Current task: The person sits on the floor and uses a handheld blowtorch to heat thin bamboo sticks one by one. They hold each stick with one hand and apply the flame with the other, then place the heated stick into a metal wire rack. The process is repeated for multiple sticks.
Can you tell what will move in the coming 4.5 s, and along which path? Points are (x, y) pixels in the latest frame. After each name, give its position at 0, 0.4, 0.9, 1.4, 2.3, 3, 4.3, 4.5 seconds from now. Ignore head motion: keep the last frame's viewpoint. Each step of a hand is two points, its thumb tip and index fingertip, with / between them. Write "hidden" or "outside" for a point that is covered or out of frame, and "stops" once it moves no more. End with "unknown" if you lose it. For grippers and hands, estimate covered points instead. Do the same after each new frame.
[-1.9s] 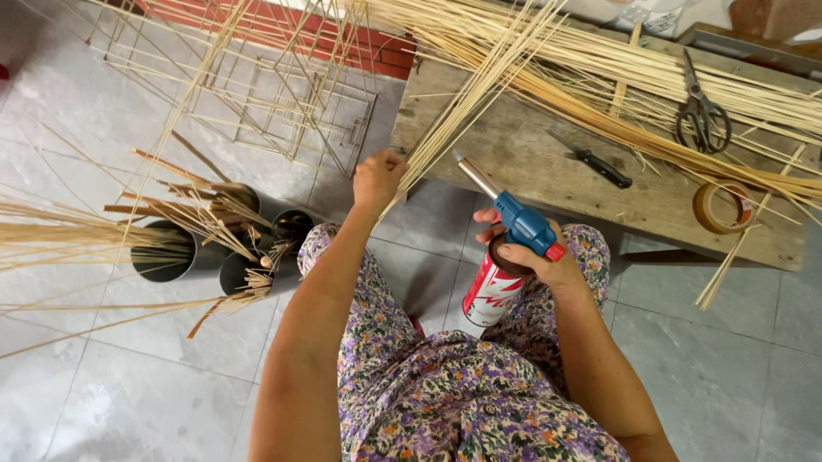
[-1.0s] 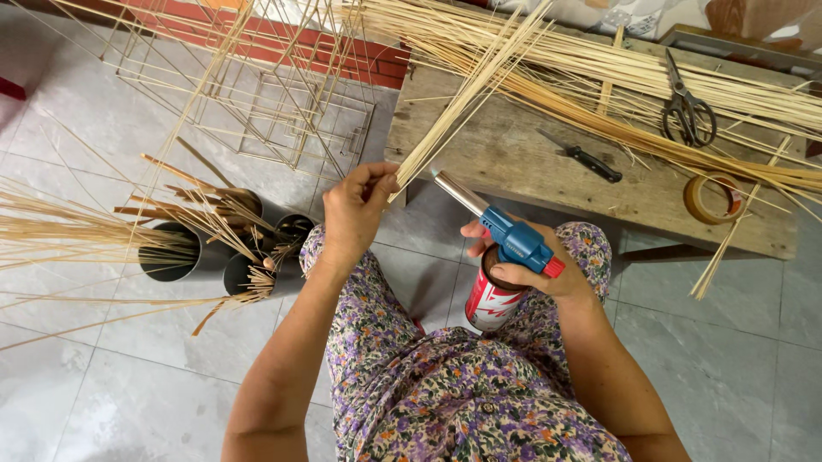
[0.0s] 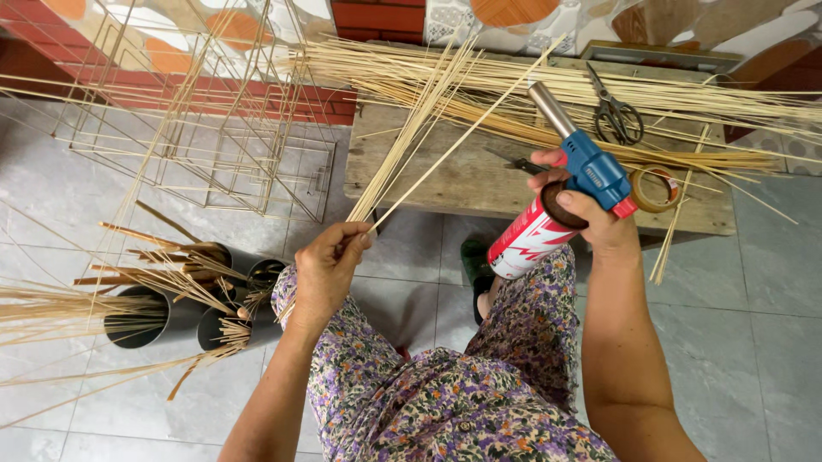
blue blowtorch with red and white gas canister: (560, 205) (548, 215) (467, 284) (533, 225) (501, 230) (494, 235) (473, 235) (468, 258)
thin bamboo stick: (426, 176) (424, 177) (418, 168) (422, 179) (406, 158) (272, 86) (368, 207) (348, 193)
left hand: (364, 236)/(365, 223) (364, 234)/(364, 220) (358, 223)/(360, 213) (357, 224)/(355, 213) (346, 213)/(347, 204) (280, 108)/(284, 109) (362, 210)/(366, 205) (343, 203)/(345, 196)
right hand: (566, 197)/(555, 155) (551, 212)/(540, 166) (462, 294)/(437, 257) (541, 217)/(528, 177) (499, 227)/(485, 186) (499, 232)/(477, 191) (478, 229)/(451, 192) (467, 257)/(442, 219)

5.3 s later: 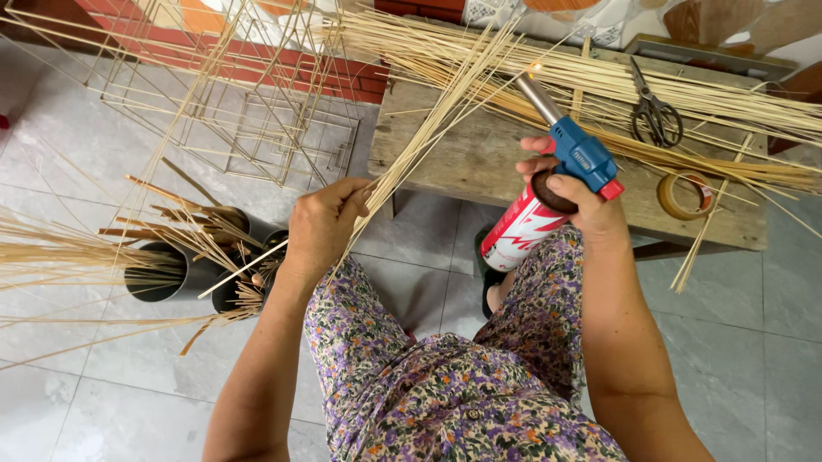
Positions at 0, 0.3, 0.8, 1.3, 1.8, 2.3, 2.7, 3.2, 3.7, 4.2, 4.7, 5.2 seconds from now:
blue blowtorch with red and white gas canister: (552, 193) (580, 177) (542, 211) (566, 190) (492, 239) (496, 220) (492, 222) (496, 237) stops
thin bamboo stick: (392, 172) (389, 175) (389, 174) (385, 177) (380, 180) (186, 124) (181, 68) hidden hidden hidden hidden hidden
thin bamboo stick: hidden hidden hidden hidden hidden hidden hidden hidden hidden (410, 130) (394, 138) (357, 153)
left hand: (364, 192)/(369, 181) (362, 197)/(364, 187) (359, 198)/(362, 188) (363, 198)/(367, 188) (373, 188)/(378, 180) (234, 44)/(231, 51) (228, 31)/(220, 31) (363, 148)/(361, 149) (369, 178)/(367, 180) (377, 181)/(368, 177) (363, 176)/(360, 179) (337, 171)/(332, 173)
right hand: (556, 182)/(543, 144) (586, 162)/(580, 126) (544, 200)/(533, 160) (567, 180)/(559, 140) (486, 237)/(470, 199) (497, 213)/(483, 179) (491, 215)/(480, 180) (497, 227)/(487, 196) (495, 232)/(484, 202) (491, 230)/(482, 195) stops

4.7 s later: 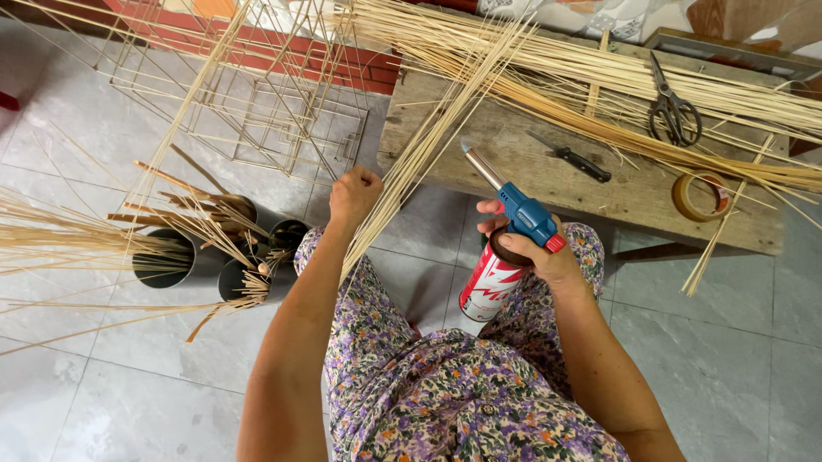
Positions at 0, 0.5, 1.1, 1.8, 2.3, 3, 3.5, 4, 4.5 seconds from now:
blue blowtorch with red and white gas canister: (509, 248) (509, 246) (512, 245) (512, 252) (558, 221) (624, 174) (646, 157) (525, 258) (547, 230)
thin bamboo stick: (406, 139) (369, 155) (364, 170) (403, 175) (411, 182) (417, 190) (413, 198) (409, 174) (416, 170)
left hand: (373, 177)/(370, 180) (348, 173)/(343, 175) (339, 200)/(336, 199) (374, 204)/(373, 197) (371, 215)/(370, 205) (367, 229)/(366, 216) (360, 237)/(361, 222) (370, 206)/(372, 195) (378, 198)/(383, 193)
right hand: (506, 239)/(497, 202) (507, 237)/(498, 200) (510, 237)/(500, 197) (507, 252)/(491, 209) (561, 216)/(550, 171) (636, 163)/(632, 121) (660, 144)/(658, 106) (522, 262)/(501, 224) (547, 226)/(538, 179)

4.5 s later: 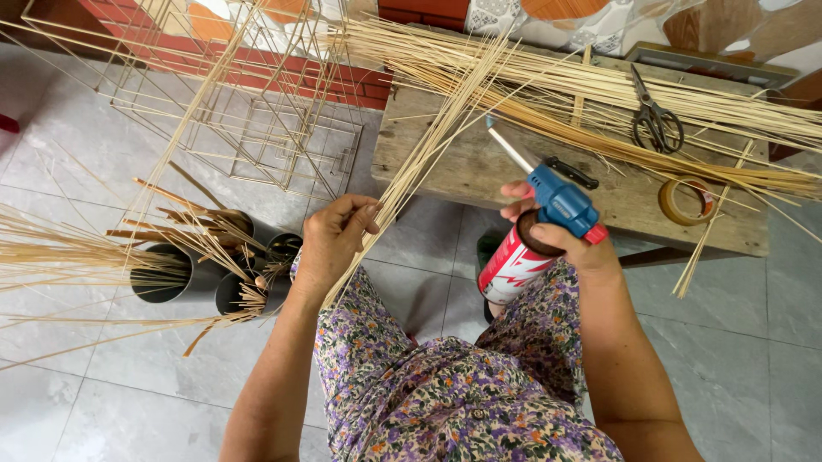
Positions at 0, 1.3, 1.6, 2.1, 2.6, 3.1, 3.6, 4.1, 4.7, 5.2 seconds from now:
blue blowtorch with red and white gas canister: (537, 235) (494, 226) (504, 216) (498, 217) (509, 223) (501, 263) (539, 225) (527, 240) (557, 213) (520, 239)
thin bamboo stick: (408, 180) (288, 87) (327, 123) (313, 229) (396, 209) (399, 200) (394, 209) stops
left hand: (372, 208)/(378, 203) (429, 165)/(431, 163) (446, 183)/(453, 192) (412, 204)/(406, 167) (404, 219)/(406, 215) (392, 191)/(395, 183) (392, 209)/(397, 200) stops
right hand: (537, 231)/(527, 185) (497, 216)/(487, 179) (500, 203)/(495, 173) (491, 203)/(488, 172) (506, 213)/(499, 172) (496, 266)/(473, 228) (542, 215)/(526, 179) (525, 237)/(509, 198) (563, 204)/(551, 164) (518, 233)/(502, 198)

